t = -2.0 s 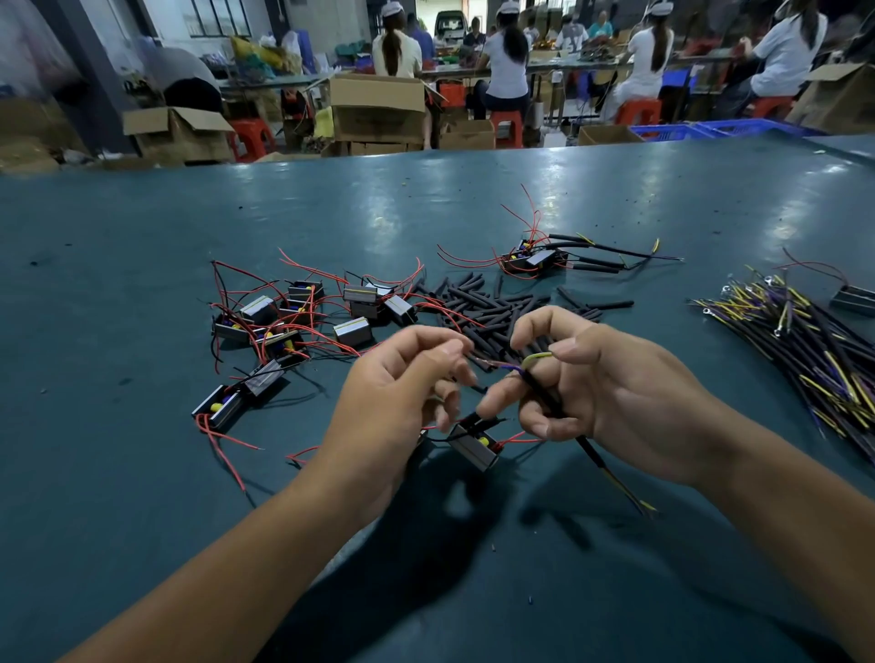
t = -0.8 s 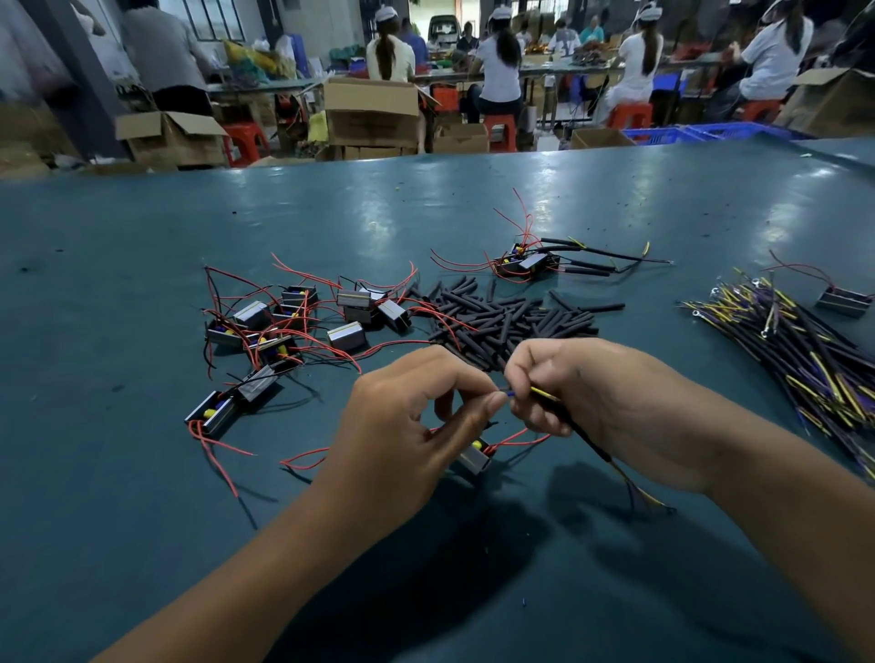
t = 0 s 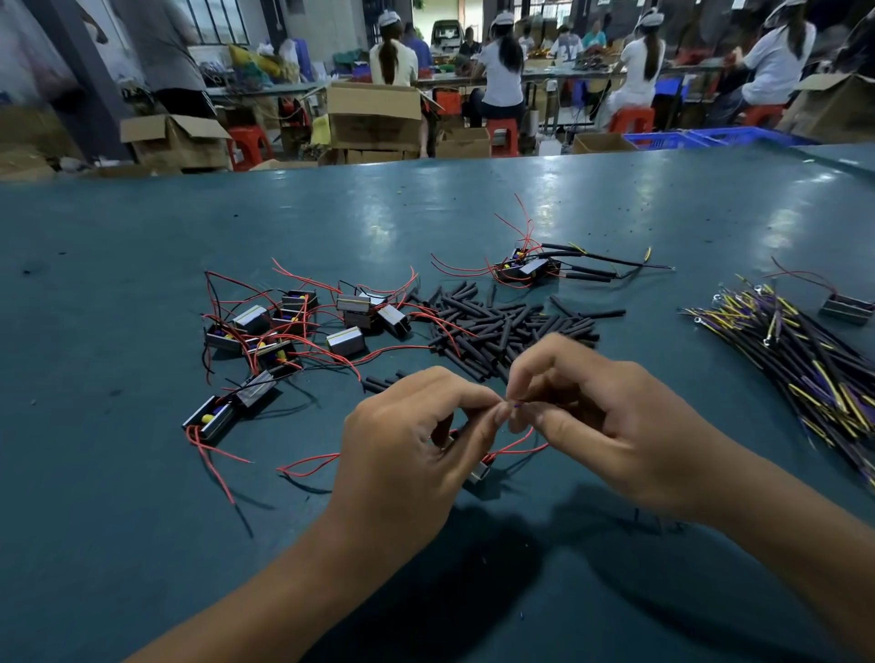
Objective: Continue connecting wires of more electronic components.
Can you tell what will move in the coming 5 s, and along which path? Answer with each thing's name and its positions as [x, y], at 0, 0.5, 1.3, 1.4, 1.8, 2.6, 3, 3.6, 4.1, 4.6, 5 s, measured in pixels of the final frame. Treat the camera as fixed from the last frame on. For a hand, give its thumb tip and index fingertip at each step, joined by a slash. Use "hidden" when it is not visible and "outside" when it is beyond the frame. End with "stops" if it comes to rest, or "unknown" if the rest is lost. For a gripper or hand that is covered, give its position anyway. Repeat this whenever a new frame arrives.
black sleeved cable with yellow and purple wires: [581, 414] [575, 424] [579, 426] [576, 429] hidden hidden hidden hidden hidden hidden [535, 434]
black and silver module with red wires: [477, 466] [466, 444] [462, 441] [462, 444] [475, 455] [468, 457] [485, 465] [488, 464] [491, 465] [487, 465] [484, 469]
left hand: [500, 402]/[499, 408] [509, 406]/[500, 416] [509, 418]/[502, 423] [512, 421]/[504, 428] [502, 437]/[483, 415] [481, 425]/[471, 427] [491, 418]/[484, 427] [483, 420]/[481, 430] [483, 421]/[484, 431] [483, 427]/[473, 427] [479, 408]/[471, 411]
right hand: [524, 408]/[512, 397] [521, 418]/[522, 410] [523, 427]/[523, 431] [522, 434]/[520, 447] [531, 432]/[533, 455] [504, 423]/[501, 445] [500, 409]/[488, 422] [496, 412]/[484, 422] [493, 411]/[486, 424] [490, 413]/[485, 428] [484, 422]/[480, 436]

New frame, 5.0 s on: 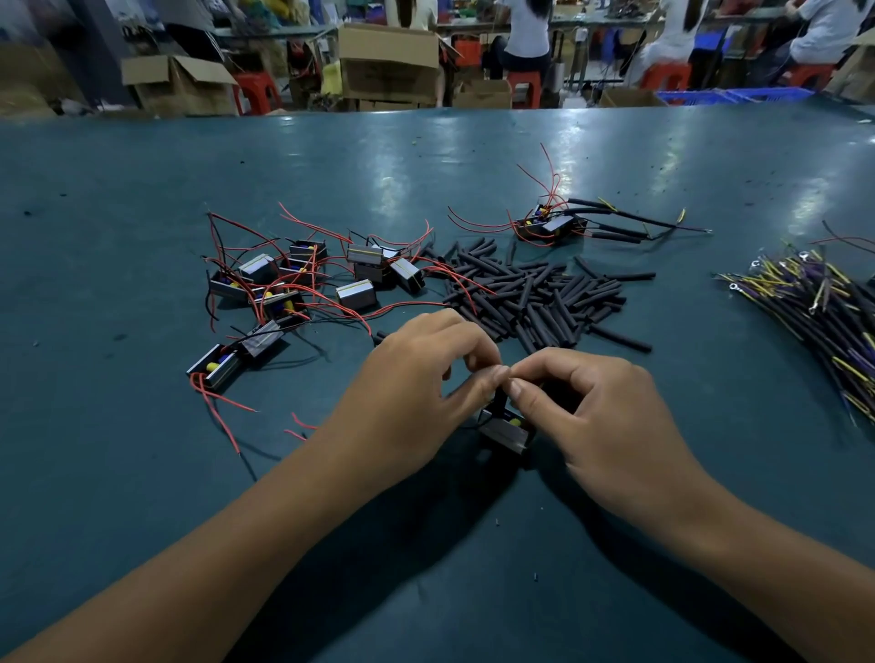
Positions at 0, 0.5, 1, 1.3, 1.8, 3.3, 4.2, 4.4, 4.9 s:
black sleeved cable with yellow and purple wires: [563, 396] [556, 408] [556, 409] [557, 412] [560, 405] [559, 412] [584, 402] [581, 408] [564, 408]
black and silver module with red wires: hidden hidden [431, 401] hidden hidden hidden hidden [421, 423] [421, 423]
left hand: [502, 367]/[493, 370] [492, 374]/[480, 406] [477, 396]/[493, 376] [499, 383]/[486, 378] [501, 369]/[491, 385] [494, 374]/[487, 371] [493, 375]/[484, 403] [490, 377]/[492, 380] [502, 363]/[492, 367]
right hand: [507, 383]/[502, 396] [505, 394]/[498, 392] [509, 396]/[502, 398] stops

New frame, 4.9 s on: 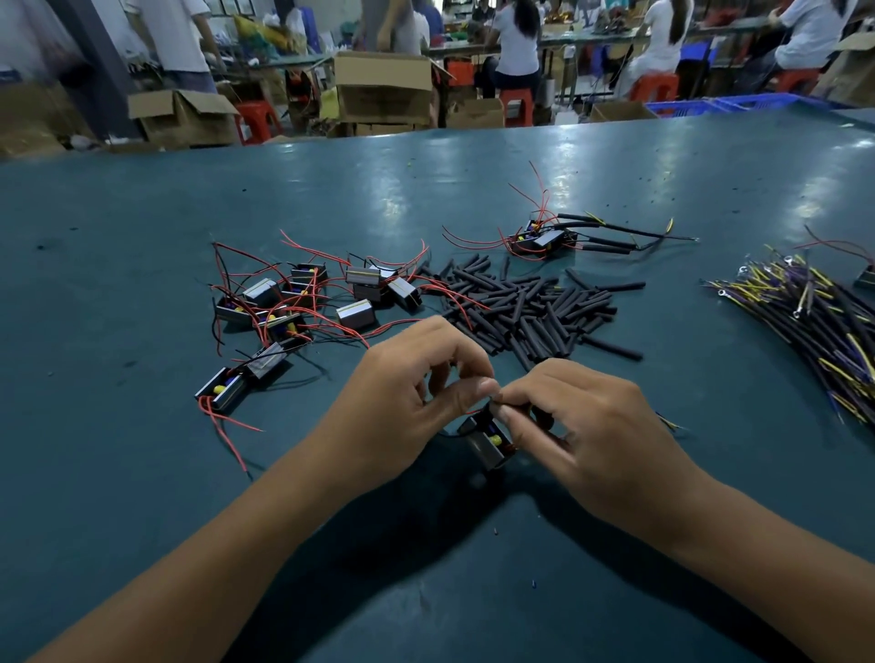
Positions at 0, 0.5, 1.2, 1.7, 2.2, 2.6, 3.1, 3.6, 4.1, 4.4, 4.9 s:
black sleeved cable with yellow and purple wires: [554, 417] [548, 411] [561, 400] [553, 413] [549, 413] [549, 415] [579, 395] [575, 386] [571, 414] [567, 418] [572, 428]
left hand: [492, 376]/[483, 379] [485, 394]/[498, 374] [492, 396]/[500, 384] [494, 382]/[493, 377] [495, 385]/[497, 377] [496, 382]/[501, 378] [502, 376]/[494, 407] [481, 371]/[489, 377] [490, 405]/[487, 400] [483, 403]/[480, 403] [494, 408]/[489, 409]
right hand: [503, 409]/[502, 407] [505, 402]/[500, 399] [515, 385]/[511, 396] [509, 402]/[508, 403] [509, 403]/[503, 406] [507, 401]/[500, 405] [507, 392]/[508, 403] [507, 406]/[511, 410] [510, 402]/[499, 411] [518, 385]/[506, 388] [512, 405]/[509, 405]

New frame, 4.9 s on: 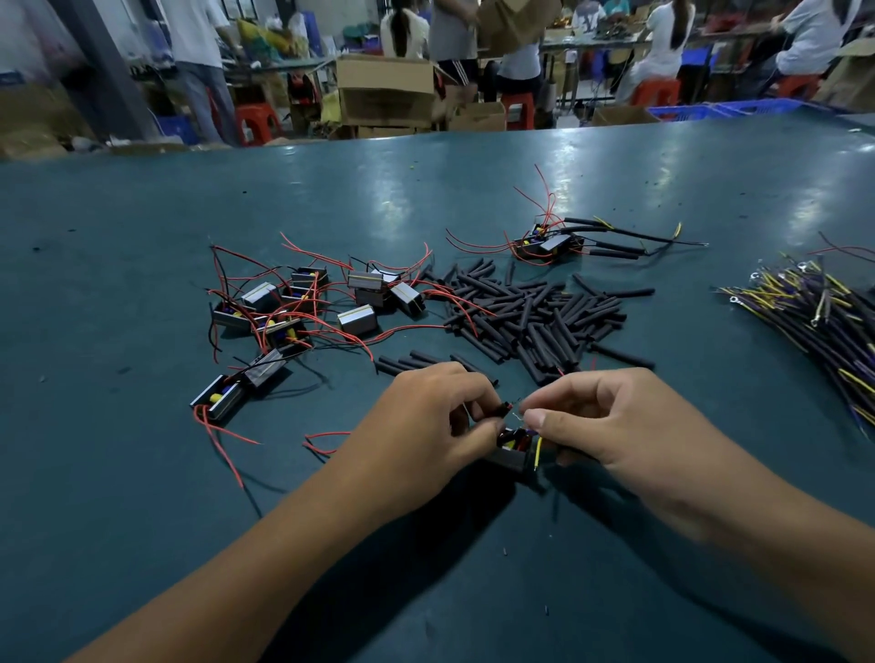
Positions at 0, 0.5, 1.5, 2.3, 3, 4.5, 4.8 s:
black sleeved cable with yellow and purple wires: [585, 444] [605, 461] [592, 471] [582, 473] [576, 466] [554, 434] [549, 429]
black and silver module with red wires: [511, 452] [512, 450] [506, 450] [508, 448] [509, 446] [491, 454] [487, 451]
left hand: [502, 421]/[497, 423] [508, 418]/[499, 420] [501, 414]/[513, 411] [498, 415]/[512, 412] [501, 415]/[502, 419] [488, 402]/[474, 439] [473, 389]/[470, 406]
right hand: [521, 419]/[519, 419] [531, 404]/[531, 431] [507, 406]/[512, 409] [504, 404]/[506, 409] [505, 407]/[506, 409] [497, 428]/[495, 435] [495, 424]/[499, 432]

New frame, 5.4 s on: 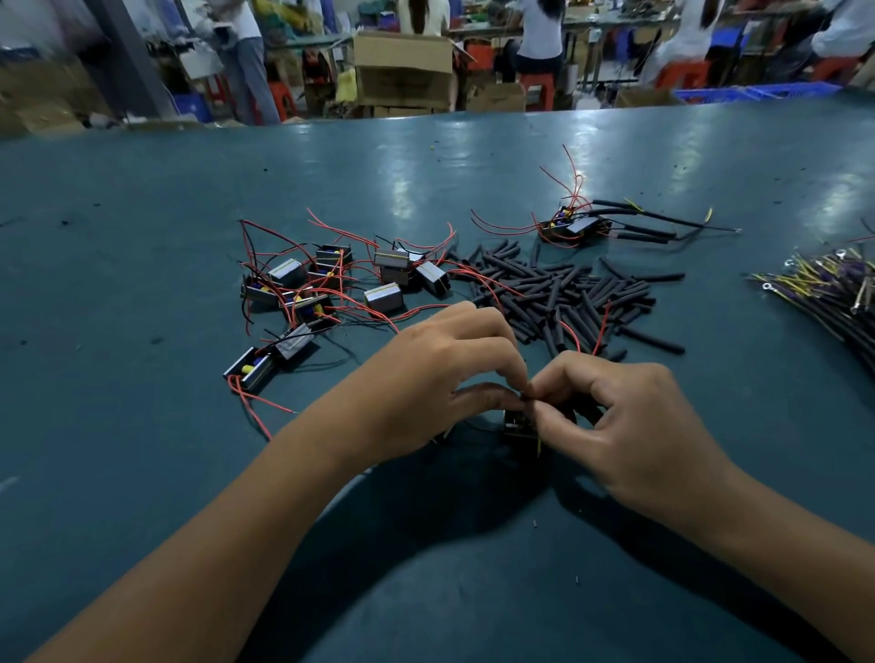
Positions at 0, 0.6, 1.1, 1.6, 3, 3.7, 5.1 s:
black sleeved cable with yellow and purple wires: [585, 409] [583, 412] [582, 412] [585, 407] [596, 402] stops
left hand: [518, 398]/[518, 382] [517, 386]/[506, 405] [512, 380]/[489, 419] [501, 398]/[511, 377] [509, 384]/[512, 364] [528, 384]/[517, 370] [521, 374]/[511, 407]

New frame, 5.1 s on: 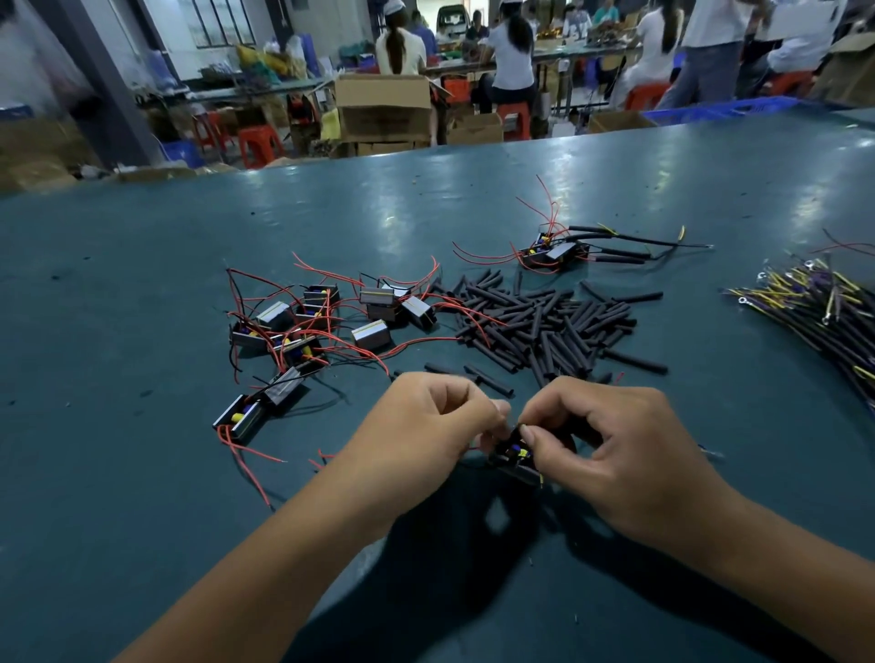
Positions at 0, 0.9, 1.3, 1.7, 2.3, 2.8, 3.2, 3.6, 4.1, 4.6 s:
left hand: [505, 408]/[497, 443] [511, 413]/[506, 404] [517, 410]/[506, 409] [518, 407]/[507, 404] [521, 409]/[510, 437] [509, 426]/[501, 454] [515, 434]/[520, 415] [527, 435]/[525, 438] [530, 435]/[527, 429] [525, 427]/[525, 409]
right hand: [524, 431]/[528, 441] [524, 436]/[528, 446] [530, 431]/[532, 442] [533, 430]/[535, 438] [529, 433]/[531, 439] [521, 437]/[525, 444] [532, 413]/[539, 425] [518, 423]/[538, 419] [525, 425]/[538, 425] [541, 435]/[548, 447]

